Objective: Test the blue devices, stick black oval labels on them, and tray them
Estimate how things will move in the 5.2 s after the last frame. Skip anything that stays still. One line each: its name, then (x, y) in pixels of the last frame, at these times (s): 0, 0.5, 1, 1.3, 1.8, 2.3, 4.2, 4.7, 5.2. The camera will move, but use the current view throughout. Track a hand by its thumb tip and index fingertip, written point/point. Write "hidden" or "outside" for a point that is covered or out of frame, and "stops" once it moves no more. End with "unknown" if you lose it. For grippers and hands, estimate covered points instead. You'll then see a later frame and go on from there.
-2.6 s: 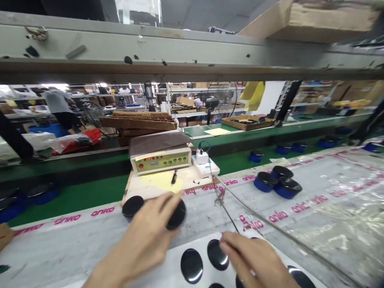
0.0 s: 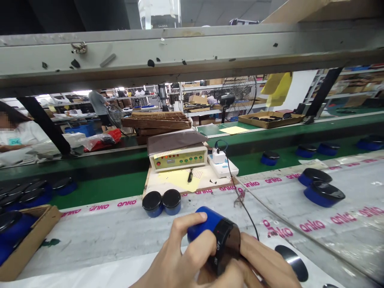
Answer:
blue oval device with black top: (214, 237) (200, 202) (196, 198) (191, 197) stops
blue oval device with black top: (324, 194) (324, 194) (324, 194) (253, 179) (231, 229) (205, 236) (234, 238) (211, 193) (211, 193)
blue oval device with black top: (270, 158) (270, 158) (270, 158) (270, 158) (270, 158) (270, 158) (270, 158) (253, 160) (236, 208)
black charging cable with plug: hidden (303, 243) (345, 185) (273, 218) (263, 244) (240, 235) hidden (269, 185) (276, 198)
left hand: (212, 250)/(251, 258) (197, 209)/(202, 188) (204, 213)/(206, 196) (213, 224)/(217, 215) (216, 234)/(222, 198) (196, 216)/(213, 206) (222, 244)/(233, 203) (216, 203)/(215, 183) (245, 215)/(219, 180)

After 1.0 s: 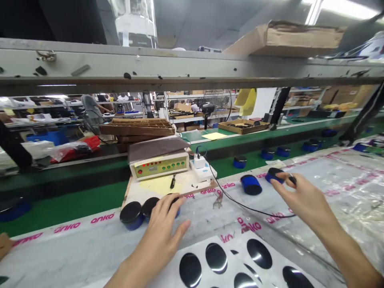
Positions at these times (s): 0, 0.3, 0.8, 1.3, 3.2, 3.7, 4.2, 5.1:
blue oval device with black top: (251, 185) (224, 180) (195, 227) (174, 238) (203, 239) (189, 199) stops
blue oval device with black top: (239, 162) (239, 162) (239, 162) (239, 162) (239, 162) (227, 164) (199, 209) (191, 243)
black charging cable with plug: (290, 181) (245, 216) (224, 239) (209, 234) hidden (241, 185) (234, 197) hidden
left hand: (181, 219)/(184, 201) (188, 228)/(193, 219) (183, 236)/(195, 201) (167, 222)/(185, 210) (196, 247)/(203, 205) (195, 208)/(194, 188) (210, 215)/(192, 185) (216, 274)/(190, 210)
right hand: (270, 181)/(273, 180) (222, 176)/(227, 179) (204, 237)/(205, 206) (205, 241)/(217, 263) unknown

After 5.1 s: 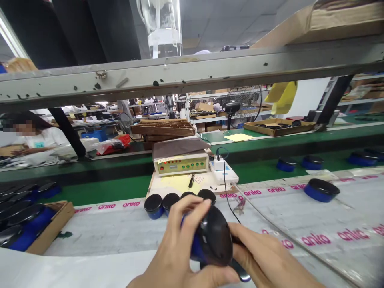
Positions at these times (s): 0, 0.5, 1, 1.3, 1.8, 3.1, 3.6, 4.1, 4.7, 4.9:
blue oval device with black top: (209, 234) (178, 223) (164, 217) (157, 224) (153, 224) stops
blue oval device with black top: (321, 190) (321, 190) (321, 190) (320, 186) (221, 219) (201, 230) (201, 229) (186, 214) (176, 220) (170, 217)
blue oval device with black top: (286, 165) (286, 165) (286, 165) (286, 165) (286, 165) (286, 165) (286, 165) (286, 165) (245, 160) (213, 195)
black charging cable with plug: hidden hidden hidden (308, 208) (255, 209) (232, 218) hidden hidden (261, 157) (242, 180)

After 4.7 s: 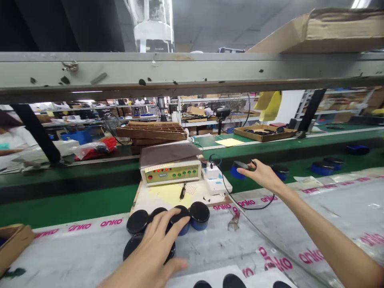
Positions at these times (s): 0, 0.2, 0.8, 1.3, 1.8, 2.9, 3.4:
blue oval device with black top: (163, 250) (155, 247) stops
blue oval device with black top: (240, 170) (212, 226) (163, 284) (176, 274) (188, 282) (187, 253) (189, 251)
blue oval device with black top: (280, 172) (280, 172) (280, 172) (280, 172) (280, 172) (280, 172) (231, 180)
black charging cable with plug: (254, 166) (240, 198) (212, 267) (216, 261) (234, 252) (289, 173) (250, 167)
left hand: (176, 259)/(188, 220) (177, 238)/(187, 203) (151, 228)/(183, 218) outside/(174, 215) outside (178, 268)/(200, 229) (185, 227)/(207, 225)
right hand: (239, 169)/(247, 171) (217, 208)/(226, 201) (212, 287)/outside (213, 261)/(213, 279) (213, 281)/outside (275, 167)/(276, 170) (236, 178)/(239, 176)

